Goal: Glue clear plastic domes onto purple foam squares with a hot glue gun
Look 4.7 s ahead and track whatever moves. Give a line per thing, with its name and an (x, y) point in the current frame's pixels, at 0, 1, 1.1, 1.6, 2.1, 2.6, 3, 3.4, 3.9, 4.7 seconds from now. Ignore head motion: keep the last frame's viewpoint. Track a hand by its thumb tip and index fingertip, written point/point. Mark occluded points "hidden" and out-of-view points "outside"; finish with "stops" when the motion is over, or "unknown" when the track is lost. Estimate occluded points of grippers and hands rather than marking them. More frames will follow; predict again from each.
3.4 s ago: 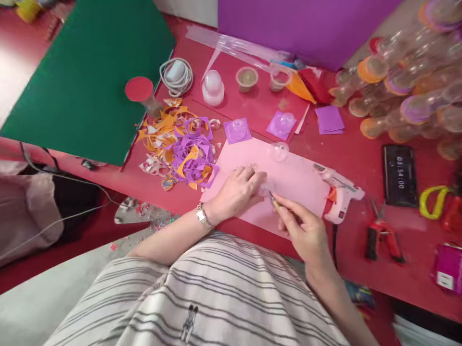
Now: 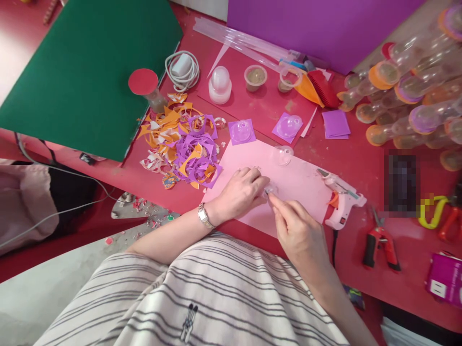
wooden-handled craft chisel: (274, 202) (277, 212) (285, 214) (301, 189) (308, 183) stops
clear plastic dome: (269, 190) (267, 192) (269, 189) (276, 183) (292, 176) (291, 178) (287, 177) (292, 176) (288, 181) (291, 182)
left hand: (266, 196)/(266, 186) (265, 197)/(266, 182) (270, 199)/(267, 178) (279, 200)/(284, 169) (279, 173)/(279, 173) (277, 168)/(277, 171) (275, 167)/(273, 170) (282, 175)/(279, 172) (275, 176)/(274, 176) (278, 178)/(276, 175)
right hand: (280, 209)/(268, 195) (278, 209)/(272, 196) (283, 209)/(278, 197) (290, 184)/(280, 192) (291, 177)/(282, 185) (292, 178)/(284, 184) (291, 177)/(283, 185) (293, 177)/(286, 184) (292, 178)/(285, 189) (295, 178)/(286, 188)

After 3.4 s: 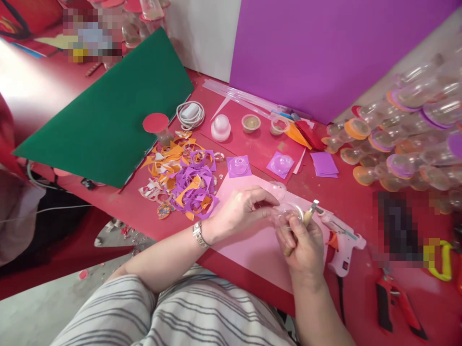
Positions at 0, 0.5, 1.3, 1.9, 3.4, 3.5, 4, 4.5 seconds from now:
wooden-handled craft chisel: (305, 222) (302, 224) (303, 223) (301, 224) (297, 223) (297, 223) (301, 224) (317, 227)
clear plastic dome: (288, 213) (285, 219) (288, 220) (285, 224) (283, 224) (282, 223) (281, 223) (298, 221)
left hand: (279, 212)/(275, 208) (272, 212)/(271, 212) (275, 215)/(273, 211) (274, 214)/(272, 215) (275, 216)/(270, 214) (272, 213)/(269, 214) (269, 202)/(266, 205) (249, 218)/(247, 220)
right hand: (289, 215)/(283, 221) (289, 216)/(282, 226) (291, 216)/(284, 226) (289, 220)/(282, 230) (288, 218)/(282, 228) (286, 219)/(281, 229) (292, 224)/(283, 231) (307, 220)/(295, 227)

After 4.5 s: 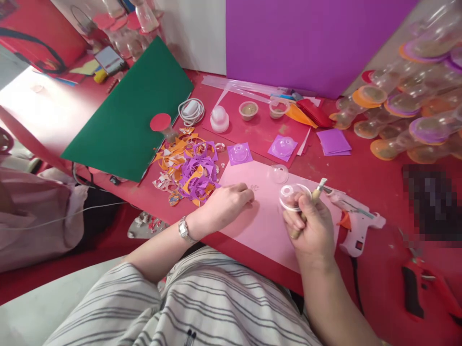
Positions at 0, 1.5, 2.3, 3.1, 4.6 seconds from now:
wooden-handled craft chisel: (313, 201) (299, 203) (296, 208) (272, 221) (268, 214)
clear plastic dome: (294, 197) (281, 197) (264, 203) (256, 208) (257, 207)
left hand: (250, 201)/(249, 203) (198, 163)/(202, 157) (269, 214)/(260, 191) (259, 218)/(248, 203) (258, 218)/(249, 204)
right hand: (301, 195)/(292, 204) (287, 203)/(285, 209) (304, 191)/(280, 193) (272, 225)/(266, 212) (274, 218)/(263, 207)

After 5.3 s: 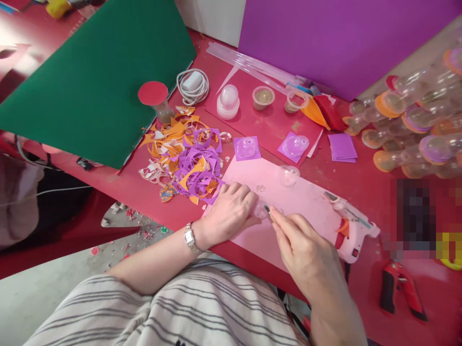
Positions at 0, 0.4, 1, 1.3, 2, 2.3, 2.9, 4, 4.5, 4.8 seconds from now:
wooden-handled craft chisel: (276, 220) (279, 226) (278, 224) (277, 217) (279, 222) (273, 231) (272, 222) (297, 228) (294, 232) (288, 226)
clear plastic dome: (261, 209) (260, 208) (261, 210) (261, 208) (261, 209) (262, 211) (261, 210) (275, 219) (278, 225) (267, 215)
left hand: (262, 221)/(252, 203) (263, 221)/(253, 203) (263, 220)/(253, 203) (263, 220)/(253, 203) (265, 224)/(251, 204) (264, 221)/(252, 204) (265, 221)/(252, 204) (289, 251)/(278, 208) (287, 228)/(282, 217) (279, 193)/(275, 209)
right hand: (279, 223)/(270, 210) (281, 230)/(274, 214) (283, 226)/(272, 212) (279, 220)/(271, 207) (283, 226)/(273, 212) (277, 236)/(267, 221) (277, 227)/(266, 211) (284, 222)/(278, 230) (282, 226)/(276, 232) (276, 220)/(271, 227)

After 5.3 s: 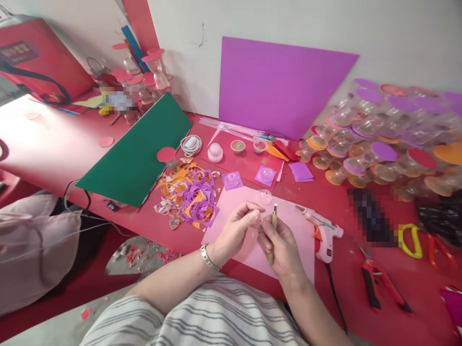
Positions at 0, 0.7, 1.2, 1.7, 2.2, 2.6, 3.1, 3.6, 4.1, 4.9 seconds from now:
wooden-handled craft chisel: (274, 224) (268, 229) (284, 223) (294, 247) (296, 261) (299, 268) (273, 248) (254, 234) (265, 230) hidden
clear plastic dome: (263, 219) (245, 194) (248, 188) (250, 183) stops
left hand: (262, 213)/(260, 216) (248, 200)/(251, 186) (253, 182)/(254, 182) (292, 230)/(282, 228) (283, 251)/(276, 253) (280, 251)/(278, 255) (256, 235)/(259, 237) (236, 230)/(242, 229) (253, 221)/(249, 222) (264, 207)/(265, 220)
right hand: (263, 219)/(260, 231) (269, 210)/(257, 212) (273, 220)/(267, 216) (283, 246)/(278, 246) (294, 264)/(281, 261) (299, 272)/(284, 263) (271, 250)/(265, 244) (254, 237)/(249, 238) (260, 231)/(258, 234) (258, 224)/(254, 217)

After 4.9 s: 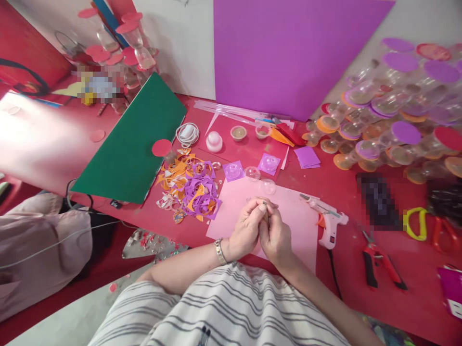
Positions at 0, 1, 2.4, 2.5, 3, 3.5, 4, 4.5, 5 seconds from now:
wooden-handled craft chisel: hidden hidden (259, 222) (252, 219) (234, 210) (232, 216) stops
red utility knife: (291, 134) (291, 134) (291, 134) (291, 134) (291, 127) (266, 214) (261, 220) (261, 219) (264, 216)
left hand: (267, 203)/(268, 216) (264, 205)/(265, 216) (256, 206)/(252, 205) (252, 206)/(253, 203) (240, 195)/(247, 196) (237, 207)/(240, 209) stops
right hand: (261, 217)/(257, 209) (258, 218)/(254, 210) (295, 150)/(292, 143) (289, 142)/(288, 133) (287, 134)/(292, 128) (263, 220)/(260, 209) (258, 225)/(256, 215) (258, 225)/(256, 213) (260, 220)/(259, 213)

